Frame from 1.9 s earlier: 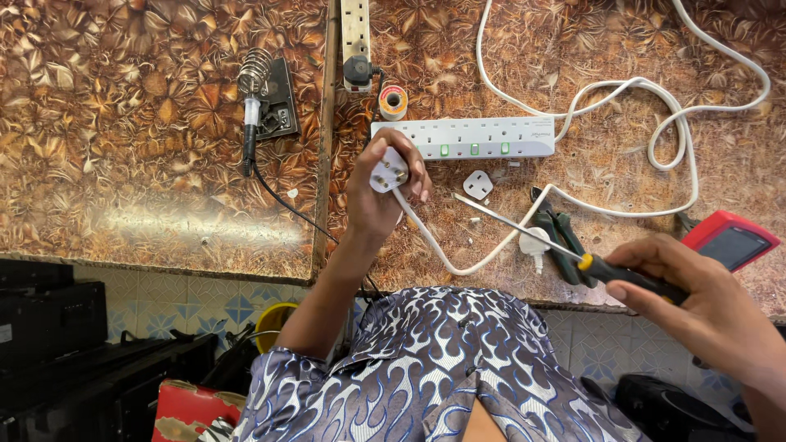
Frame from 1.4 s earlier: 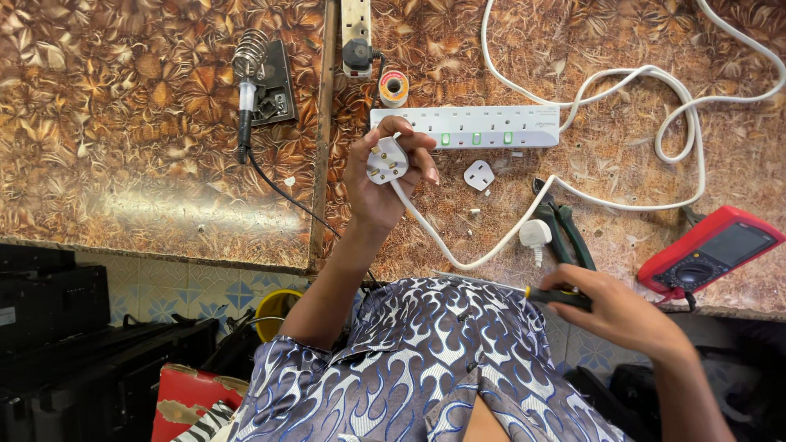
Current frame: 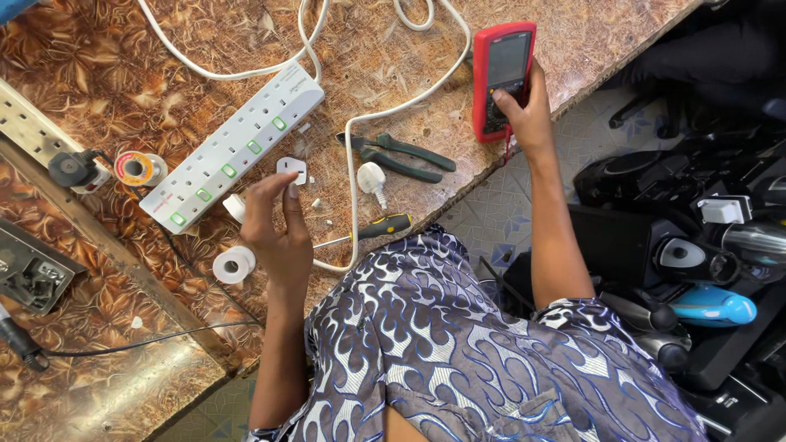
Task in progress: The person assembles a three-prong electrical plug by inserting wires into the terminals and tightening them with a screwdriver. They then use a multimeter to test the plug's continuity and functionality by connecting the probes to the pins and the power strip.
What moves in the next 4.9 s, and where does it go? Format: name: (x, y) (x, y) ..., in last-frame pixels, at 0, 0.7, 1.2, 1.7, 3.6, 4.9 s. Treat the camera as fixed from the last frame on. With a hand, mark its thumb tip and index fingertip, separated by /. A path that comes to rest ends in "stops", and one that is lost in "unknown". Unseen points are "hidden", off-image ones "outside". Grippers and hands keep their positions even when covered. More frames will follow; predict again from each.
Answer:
white three-pin plug with cord: (236, 207) (236, 207) (236, 207) (236, 207) (236, 207) (256, 201)
red test probe with lead: hidden hidden hidden hidden (367, 326) (340, 227)
black test probe with lead: hidden hidden hidden hidden (358, 335) (228, 225)
left hand: (290, 187)/(292, 177) (322, 220)/(333, 208) (392, 227)/(397, 220) (362, 249)/(368, 240) (365, 320)/(368, 324) (245, 221)/(256, 232)
right hand: (496, 92)/(513, 56) (578, 120)/(576, 120) (496, 88)/(540, 59) (528, 92)/(542, 71) (540, 256)/(501, 178) (299, 209)/(286, 197)

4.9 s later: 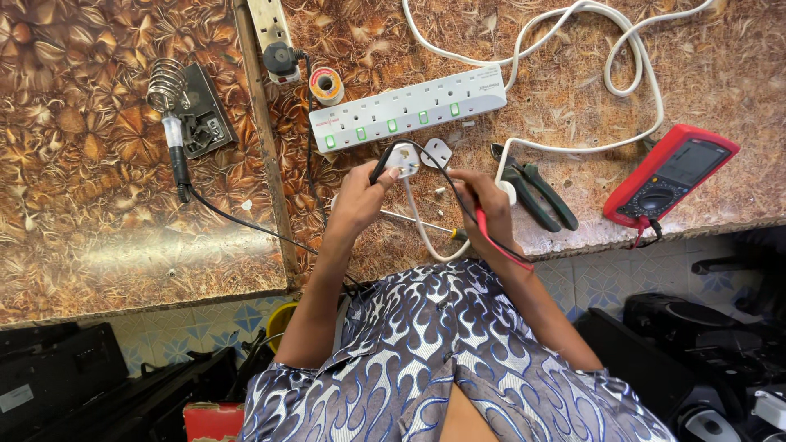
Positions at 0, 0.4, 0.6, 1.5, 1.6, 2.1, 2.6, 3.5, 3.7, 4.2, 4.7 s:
red test probe with lead: (481, 221) (456, 195) (445, 192) (418, 194) (418, 193) (464, 185) (465, 188) (449, 203) (468, 194) (464, 190) (458, 184)
black test probe with lead: (379, 167) (385, 173) (377, 176) (370, 202) (368, 201) (366, 202) (373, 200) (372, 202) (369, 198) (373, 194) (367, 204)
left hand: (397, 171)/(395, 185) (403, 171)/(409, 184) (388, 162)/(384, 166) (394, 185)/(399, 172) (392, 186)/(398, 176) (387, 186)/(392, 177) (391, 187)/(398, 177) (395, 186)/(403, 177) (392, 186)/(398, 175) (393, 181)/(398, 172) (389, 184)/(393, 171)
right hand: (456, 187)/(450, 171) (425, 174)/(422, 168) (426, 175)/(423, 173) (418, 176)/(416, 177) (417, 177)/(415, 175) (432, 165)/(422, 175) (433, 164)/(427, 176) (419, 183)/(415, 178) (433, 167)/(426, 167) (433, 164)/(427, 171) (429, 160)/(430, 155)

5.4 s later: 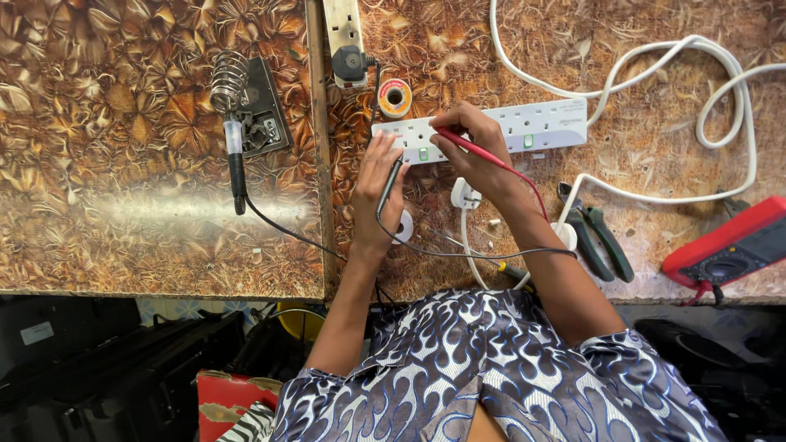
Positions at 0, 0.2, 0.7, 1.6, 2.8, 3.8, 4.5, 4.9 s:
red test probe with lead: (467, 146) (460, 113) (455, 109) (425, 131) stops
black test probe with lead: (389, 185) (390, 181) (391, 185) (395, 185) (446, 236) (456, 236) stops
left hand: (406, 164)/(404, 149) (407, 161)/(403, 145) (407, 161)/(402, 142) (400, 167)/(402, 144) (463, 221)/(465, 204) (478, 222)/(477, 203) stops
right hand: (432, 136)/(433, 120) (422, 120)/(424, 115) (419, 110)/(423, 115) (396, 129)/(407, 129) (402, 129)/(415, 130) stops

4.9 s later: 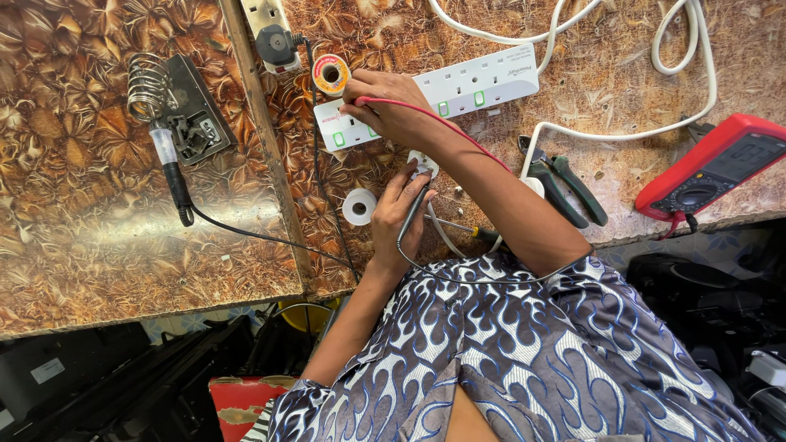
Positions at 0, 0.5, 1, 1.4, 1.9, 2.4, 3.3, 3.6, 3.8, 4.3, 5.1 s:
white three-pin plug with cord: (422, 165) (421, 165) (418, 167) (418, 167) (418, 167) (420, 164) (403, 173) (403, 174) (403, 174) (403, 175) (419, 175)
red test probe with lead: (362, 102) (367, 93) (364, 98) (364, 98) (370, 83) (487, 151) (458, 160) (457, 160) (455, 160) (450, 161) (545, 131)
black test probe with lead: (413, 211) (404, 208) (349, 189) (300, 127) (312, 126) (309, 124) (309, 128) (309, 127) (309, 128) (309, 127) hidden
left hand: (431, 193)/(429, 174) (420, 192)/(421, 174) (358, 160)/(351, 138) (326, 117)/(320, 114) (340, 113)/(333, 110) (338, 111)/(332, 110) (335, 112)/(330, 111) (335, 112)/(331, 111) (335, 111)/(330, 110) (336, 111)/(330, 108) (403, 181)/(417, 177)
right hand: (340, 106)/(354, 107) (338, 106)/(354, 104) (338, 110)/(352, 107) (338, 107)/(353, 106) (339, 100)/(354, 96) (439, 157)/(442, 147) (414, 178)/(416, 173) (410, 179)/(412, 173) (409, 179)/(412, 173) (409, 178)/(411, 173) (544, 164)/(577, 128)

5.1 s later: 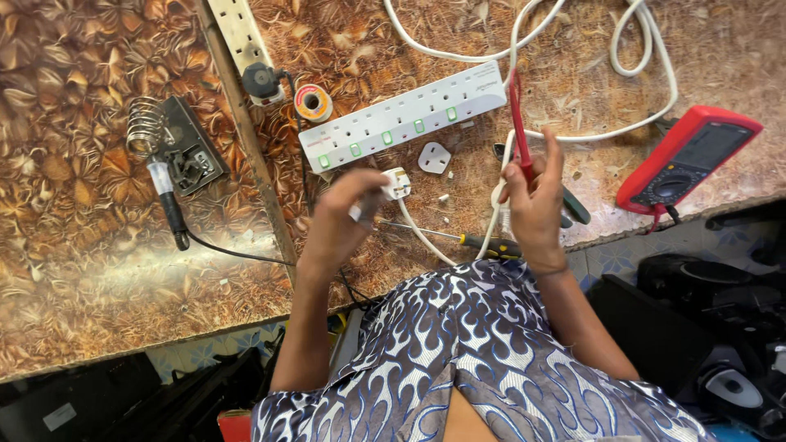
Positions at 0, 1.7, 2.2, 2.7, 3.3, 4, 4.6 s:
white three-pin plug with cord: (394, 184) outside hidden hidden outside outside hidden
red test probe with lead: (519, 138) (409, 67) stops
left hand: (379, 191)/(391, 186) (259, 181)/(245, 156) (284, 187)/(285, 168) (197, 11)/outside (222, 14)/outside (243, 12)/outside (255, 27)/outside
right hand: (511, 165)/(538, 129) outside unknown

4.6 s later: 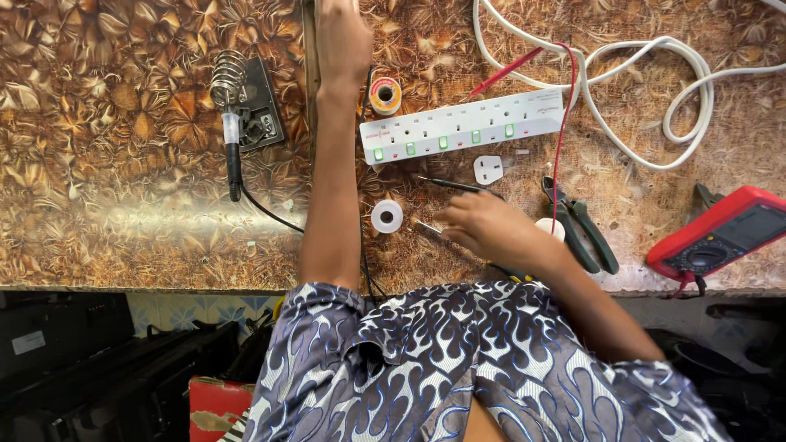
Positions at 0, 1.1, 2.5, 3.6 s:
left hand: (353, 11)/outside (378, 169)/(392, 138) (381, 168)/(384, 128) (378, 164)/(387, 126)
right hand: (442, 233)/(434, 218) (470, 159)/(442, 148) (473, 162)/(442, 139) (535, 153)/(535, 119)

